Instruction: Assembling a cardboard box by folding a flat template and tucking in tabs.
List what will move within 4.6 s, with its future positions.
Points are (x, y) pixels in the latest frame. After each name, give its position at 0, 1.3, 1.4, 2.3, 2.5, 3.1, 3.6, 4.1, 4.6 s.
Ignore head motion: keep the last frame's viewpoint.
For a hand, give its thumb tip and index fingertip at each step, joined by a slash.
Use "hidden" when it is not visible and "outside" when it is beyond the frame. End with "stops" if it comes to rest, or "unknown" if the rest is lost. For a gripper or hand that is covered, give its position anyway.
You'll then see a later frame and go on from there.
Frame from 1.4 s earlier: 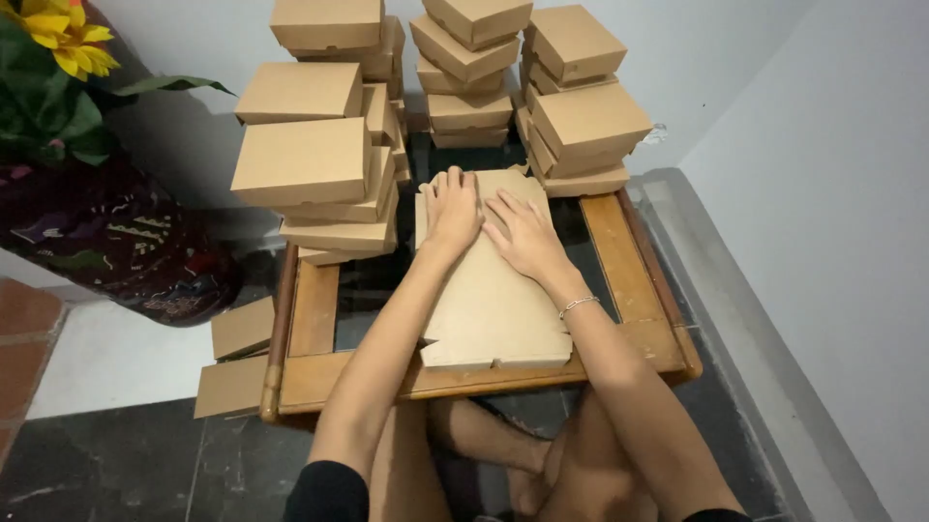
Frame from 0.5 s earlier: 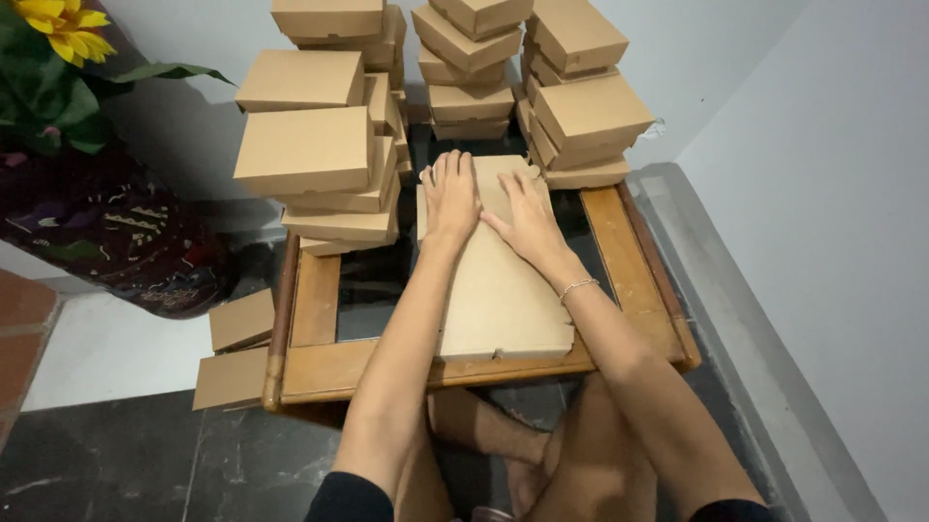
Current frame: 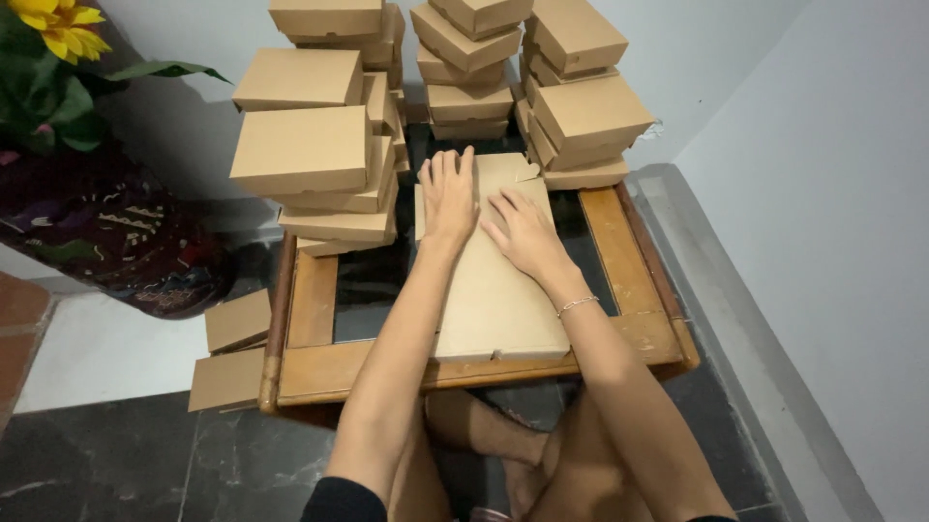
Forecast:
flat brown cardboard box template: (489, 249) (485, 270) (485, 270) (488, 280) stops
left hand: (471, 203)/(469, 152) (466, 205)/(477, 184) (467, 204)/(478, 181) (468, 210)/(466, 204) (467, 211)/(469, 200) (470, 212)/(473, 211) (474, 220)/(469, 216) (492, 245)/(475, 207) (499, 243)/(488, 207)
right hand: (485, 225)/(488, 199) (498, 215)/(499, 171) (499, 211)/(499, 175) (497, 206)/(501, 200) (496, 209)/(493, 209) (507, 211)/(493, 204) (510, 222)/(491, 207) (502, 241)/(488, 206) (504, 238)/(515, 206)

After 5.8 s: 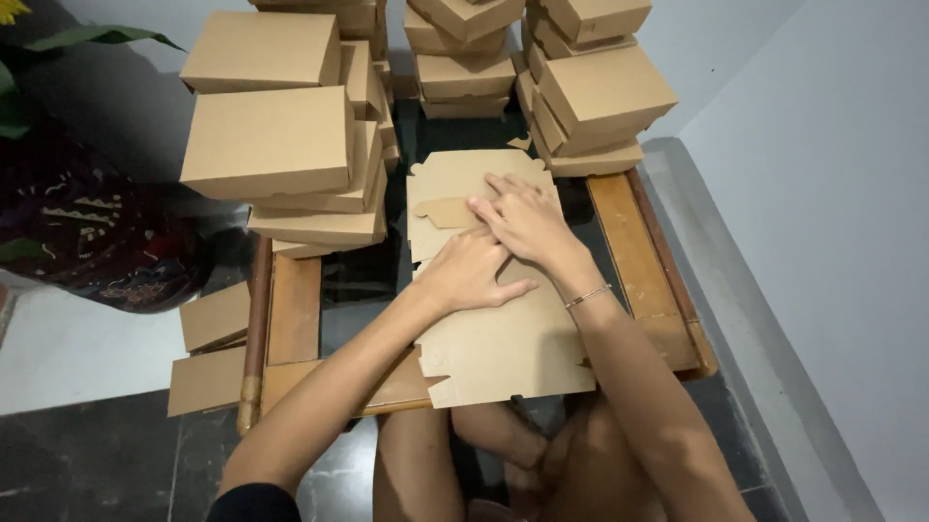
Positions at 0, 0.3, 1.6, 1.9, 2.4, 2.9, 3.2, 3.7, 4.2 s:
left hand: (518, 290)/(514, 244) (511, 289)/(508, 244) (527, 291)/(519, 254) (528, 289)/(525, 245) (526, 295)/(519, 262) (529, 296)/(525, 245) (530, 292)/(525, 246) (549, 296)/(535, 259) (533, 289)/(529, 239)
right hand: (486, 213)/(497, 228) (477, 217)/(489, 227) (447, 214)/(442, 204) (473, 218)/(491, 204) (438, 219)/(444, 203) (490, 212)/(491, 199) (479, 212)/(513, 202) (424, 229)/(438, 211) (476, 206)/(486, 201)

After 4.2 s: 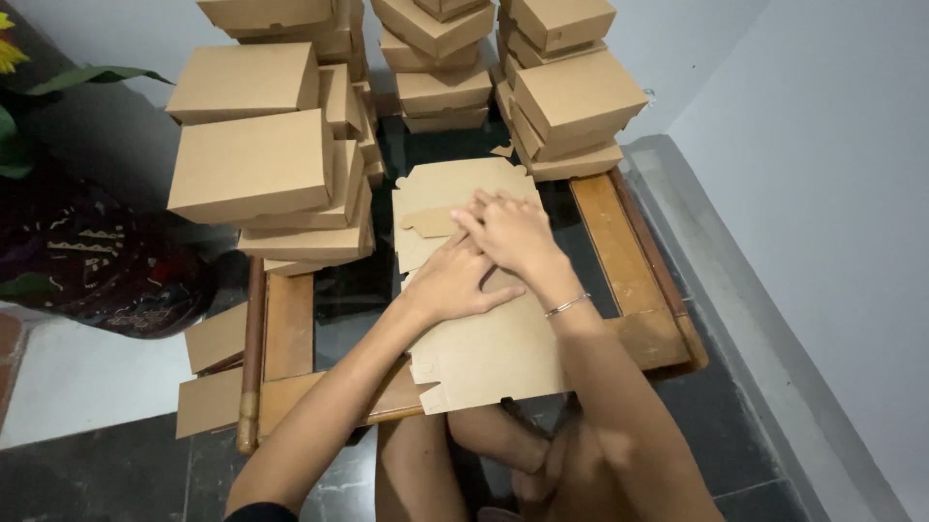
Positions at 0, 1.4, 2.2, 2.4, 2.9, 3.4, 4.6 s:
flat brown cardboard box template: (482, 286) (479, 285) (471, 266) stops
left hand: (515, 293)/(510, 244) (439, 206)/(447, 206) (436, 177)/(443, 181) (439, 173)/(446, 175) (438, 168)/(448, 165) (444, 170)/(454, 165) (485, 160)/(453, 184)
right hand: (455, 215)/(468, 209) (502, 221)/(512, 206) (468, 284)/(463, 252) (465, 282)/(462, 244) (464, 283)/(466, 241) (464, 279)/(473, 235) (466, 275)/(473, 241)

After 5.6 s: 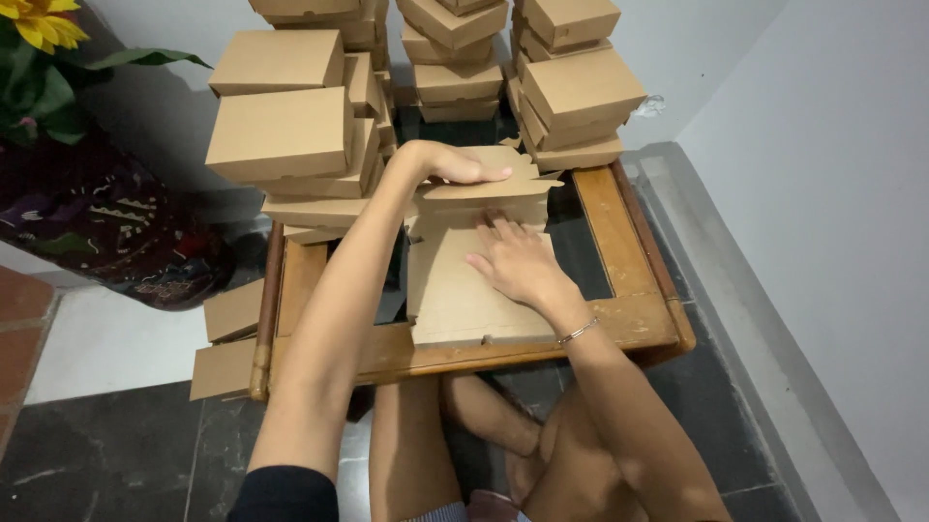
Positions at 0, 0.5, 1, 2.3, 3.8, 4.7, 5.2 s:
left hand: (513, 171)/(482, 172) (502, 210)/(488, 216) (488, 224)/(496, 206) (456, 230)/(459, 204) (432, 229)/(450, 191) (440, 223)/(453, 204) (440, 223)/(454, 206)
right hand: (467, 256)/(479, 226) (467, 264)/(492, 257) (472, 276)/(487, 250) (480, 238)/(495, 201) (452, 240)/(463, 222) (506, 221)/(510, 213) (455, 234)/(461, 213)

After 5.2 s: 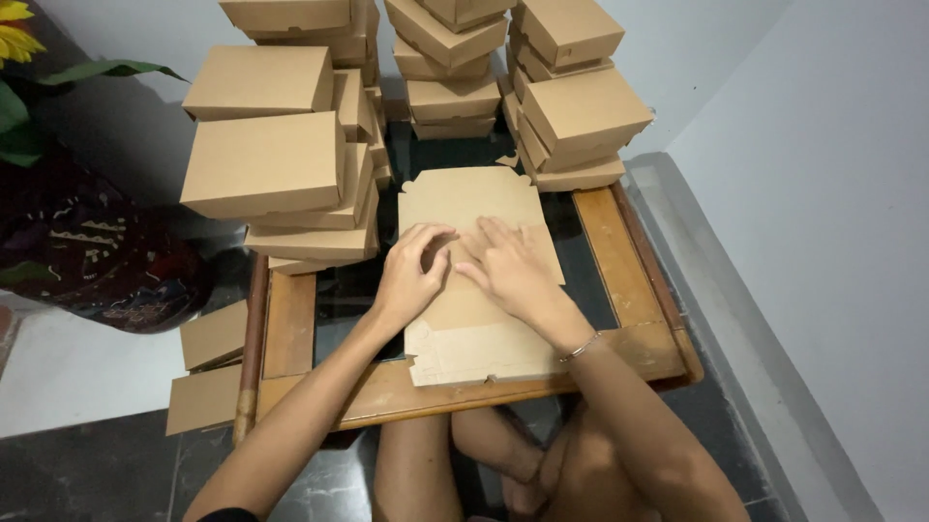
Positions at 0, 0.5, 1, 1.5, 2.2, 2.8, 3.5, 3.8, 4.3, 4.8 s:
flat brown cardboard box template: (480, 291) (481, 292) (483, 291) (483, 290) (490, 282) (490, 276) (494, 267) (493, 271) (491, 267) (484, 271)
left hand: (443, 253)/(457, 235) (446, 253)/(459, 240) (474, 280)/(472, 253) (469, 268)/(470, 247) (466, 258)/(465, 241) (388, 258)/(446, 220) (438, 223)/(437, 227) (446, 228)/(443, 217) (446, 229)/(443, 229) (438, 235)/(439, 217)
right hand: (459, 265)/(464, 240) (503, 249)/(507, 242) (502, 255)/(511, 234) (513, 250)/(511, 231) (570, 248)/(527, 239) (564, 233)/(554, 221) (504, 290)/(501, 281) (489, 309)/(484, 273) (484, 311)/(479, 276) (466, 295)/(467, 260)

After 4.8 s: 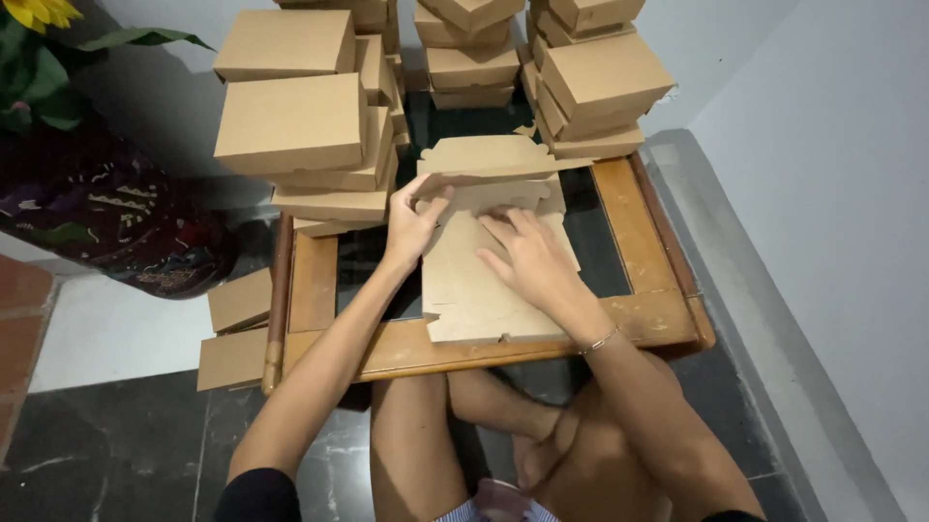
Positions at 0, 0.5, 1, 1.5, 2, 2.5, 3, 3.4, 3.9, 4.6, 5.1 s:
flat brown cardboard box template: (496, 232) (489, 236) (494, 236) (505, 240) (506, 240) (508, 228) (510, 245) (502, 239) (492, 230) (497, 234) (507, 248)
left hand: (452, 197)/(453, 178) (452, 200)/(455, 190) (454, 205)/(455, 201) (463, 205)/(461, 214) (464, 206)/(452, 219) (470, 204)/(456, 208) (460, 206)/(453, 213) (453, 203)/(457, 200) (445, 201)/(446, 197) (466, 184)/(473, 167) (435, 143)/(483, 180)
right hand: (478, 253)/(480, 221) (481, 240)/(479, 231) (488, 240)/(486, 235) (485, 256)/(481, 247) (492, 254)/(483, 246) (385, 453)/(381, 439) (430, 519)/(417, 520) (430, 478)/(416, 468) (499, 231)/(497, 229) (486, 237)/(484, 214) (485, 245)/(487, 224)

